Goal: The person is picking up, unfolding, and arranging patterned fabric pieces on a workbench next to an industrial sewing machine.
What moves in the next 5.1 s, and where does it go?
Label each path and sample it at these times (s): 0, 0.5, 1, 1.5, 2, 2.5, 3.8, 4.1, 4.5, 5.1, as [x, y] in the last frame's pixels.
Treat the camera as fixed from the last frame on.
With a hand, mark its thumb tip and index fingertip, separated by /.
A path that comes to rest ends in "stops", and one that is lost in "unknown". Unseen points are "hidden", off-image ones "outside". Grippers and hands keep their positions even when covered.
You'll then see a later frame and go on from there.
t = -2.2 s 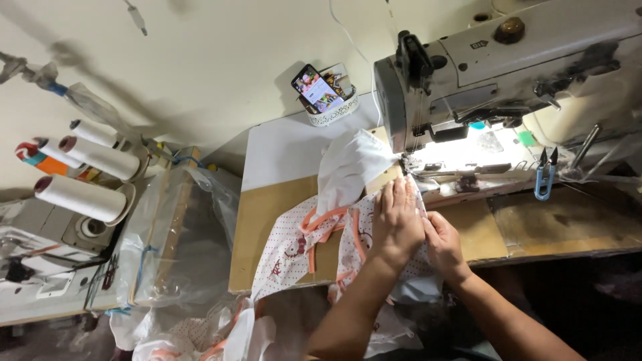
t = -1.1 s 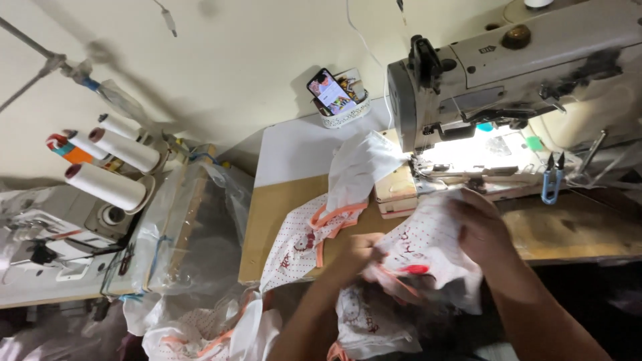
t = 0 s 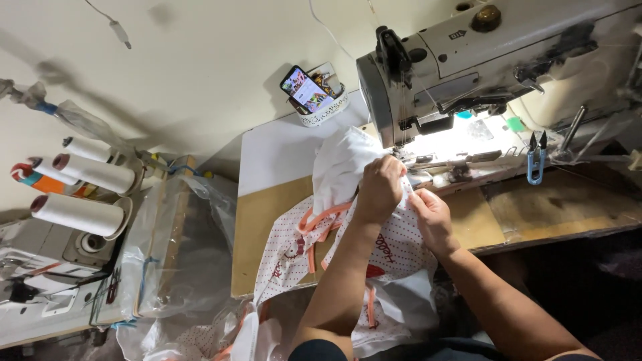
white dotted garment with orange trim: [399, 246] [403, 250] [407, 244] [403, 225] [393, 233] [386, 223] [381, 206] [382, 204] [384, 204] [390, 208]
left hand: [399, 172]/[402, 174] [407, 196]/[403, 171] [406, 181]/[398, 167] [378, 248]/[380, 236] [355, 266]/[362, 254] [345, 243]/[356, 232] [378, 247]/[381, 239] [367, 234]/[374, 223] [361, 232]/[369, 217] [384, 155]/[385, 146]
right hand: [412, 195]/[407, 202] [416, 203]/[409, 210] [419, 187]/[413, 195] [419, 198]/[416, 197] [435, 220]/[432, 208] [422, 212]/[419, 221] [416, 188]/[417, 198] [417, 189]/[418, 200] [418, 190]/[420, 199] [417, 194]/[419, 205]

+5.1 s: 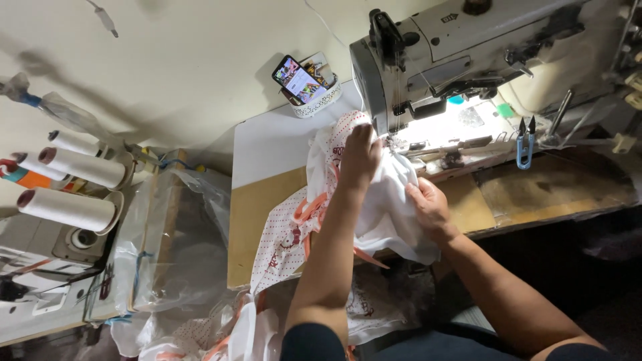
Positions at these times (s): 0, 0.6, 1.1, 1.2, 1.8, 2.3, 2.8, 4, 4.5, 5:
white dotted garment with orange trim: [381, 196] [379, 195] [387, 189] [377, 180] [366, 184] [343, 155] [322, 174] [328, 163] stops
white dotted garment with orange trim: hidden hidden hidden hidden [362, 302] [362, 302] [362, 302] [353, 303] [356, 244] [393, 221]
left hand: [375, 143]/[376, 134] [370, 136]/[368, 124] [376, 156]/[369, 148] [371, 204]/[370, 205] [336, 194]/[336, 187] [398, 184]/[399, 170] [322, 240]/[323, 234] [336, 302]/[339, 302] [307, 224]/[301, 219] [392, 163]/[390, 157]
right hand: [408, 181]/[409, 192] [411, 190]/[409, 200] [414, 190]/[409, 198] [414, 193]/[410, 200] [411, 181]/[411, 190] [406, 177]/[404, 191] [406, 246]/[402, 250] [374, 307]/[376, 302] [395, 196]/[390, 189] [398, 177]/[406, 161]

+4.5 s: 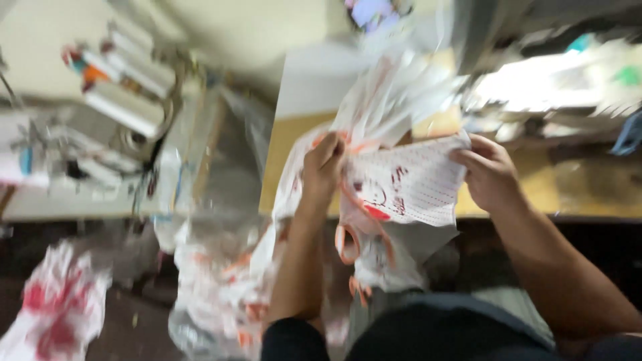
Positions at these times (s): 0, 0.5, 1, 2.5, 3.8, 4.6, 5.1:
white dotted garment with orange trim: [399, 196] [446, 181] [448, 181] [460, 190] [456, 172] [435, 180] [429, 170]
left hand: [349, 166]/[344, 160] [459, 117]/[459, 110] [464, 113]/[480, 110] [467, 140]/[466, 111] [420, 199]/[424, 193] [307, 207]/[317, 204] [287, 221]/[300, 207]
right hand: [453, 155]/[450, 146] [463, 135]/[478, 117] [474, 144]/[487, 131] [476, 151]/[467, 160] [477, 145]/[480, 146] [469, 154]/[472, 162] [474, 170]/[484, 158]

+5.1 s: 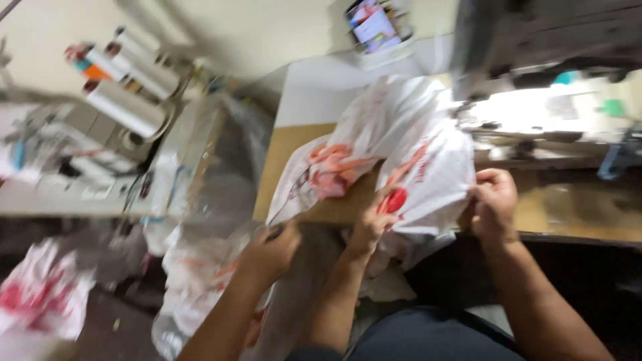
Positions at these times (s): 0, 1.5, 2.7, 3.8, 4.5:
white dotted garment with orange trim: [426, 186] [432, 186] [434, 172] [430, 165] [435, 159]
left hand: [284, 228]/[298, 215] [397, 224]/[412, 200] [399, 217]/[412, 202] [392, 207]/[408, 174] [420, 180]/[425, 175]
right hand: [469, 187]/[479, 176] [476, 185]/[468, 182] [480, 177]/[472, 177] [487, 187]/[495, 173] [485, 169]/[492, 164]

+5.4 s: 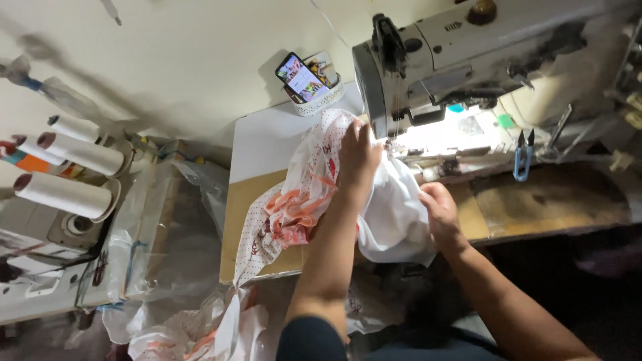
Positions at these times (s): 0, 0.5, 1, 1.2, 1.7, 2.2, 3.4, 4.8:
white dotted garment with orange trim: [381, 196] [373, 195] [372, 193] [373, 188] [360, 165] [343, 159] [346, 180] [346, 180]
small red and white paper packet: [291, 235] [291, 235] [291, 235] [291, 235] [291, 235] [291, 235] [363, 248] [417, 287]
left hand: [375, 152]/[370, 132] [372, 254]/[377, 254] [373, 254]/[377, 246] [367, 238]/[374, 228] [386, 193]/[387, 182] [382, 180]/[390, 166] [380, 272]/[381, 252] [383, 306]/[378, 275]
right hand: [420, 191]/[419, 189] [426, 214]/[422, 202] [415, 205]/[413, 210] [410, 196]/[409, 202] [408, 184]/[407, 193] [406, 186]/[401, 193] [374, 260]/[369, 244] [431, 289]/[420, 261]

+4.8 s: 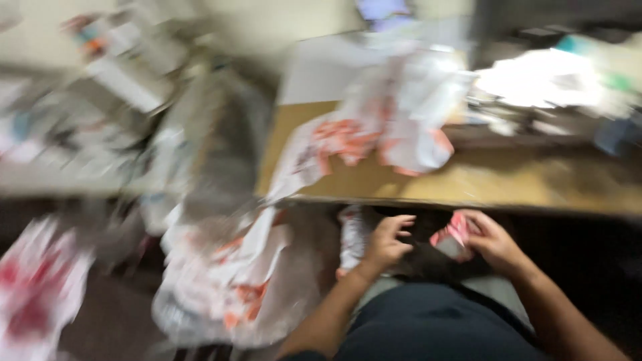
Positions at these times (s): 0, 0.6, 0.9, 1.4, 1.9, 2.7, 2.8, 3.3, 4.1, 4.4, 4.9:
white dotted garment with orange trim: [353, 239] [353, 239] [364, 235] [367, 238] [384, 245] [435, 190] [435, 193] [444, 189] [424, 175] [428, 177] [436, 194]
small red and white paper packet: [451, 235] [631, 352] hidden hidden hidden hidden hidden hidden hidden hidden hidden
left hand: [408, 248]/[411, 218] [371, 252]/[371, 250] [394, 267]/[390, 257] [390, 259]/[388, 254] [334, 244]/[341, 235] [367, 136]/[369, 148] [427, 131]/[419, 132] [392, 168]/[391, 171] [453, 105]/[466, 102] [454, 102]/[471, 102] [466, 134]/[470, 105]
right hand: [463, 243]/[457, 215] [607, 324]/[622, 336] [563, 251]/[566, 239] [392, 261]/[386, 236] [415, 222]/[413, 214] [469, 131]/[473, 124] [458, 134]/[465, 128] [487, 146]/[486, 130] [467, 135]/[479, 125] [478, 126]/[472, 125] [468, 141]/[463, 148]

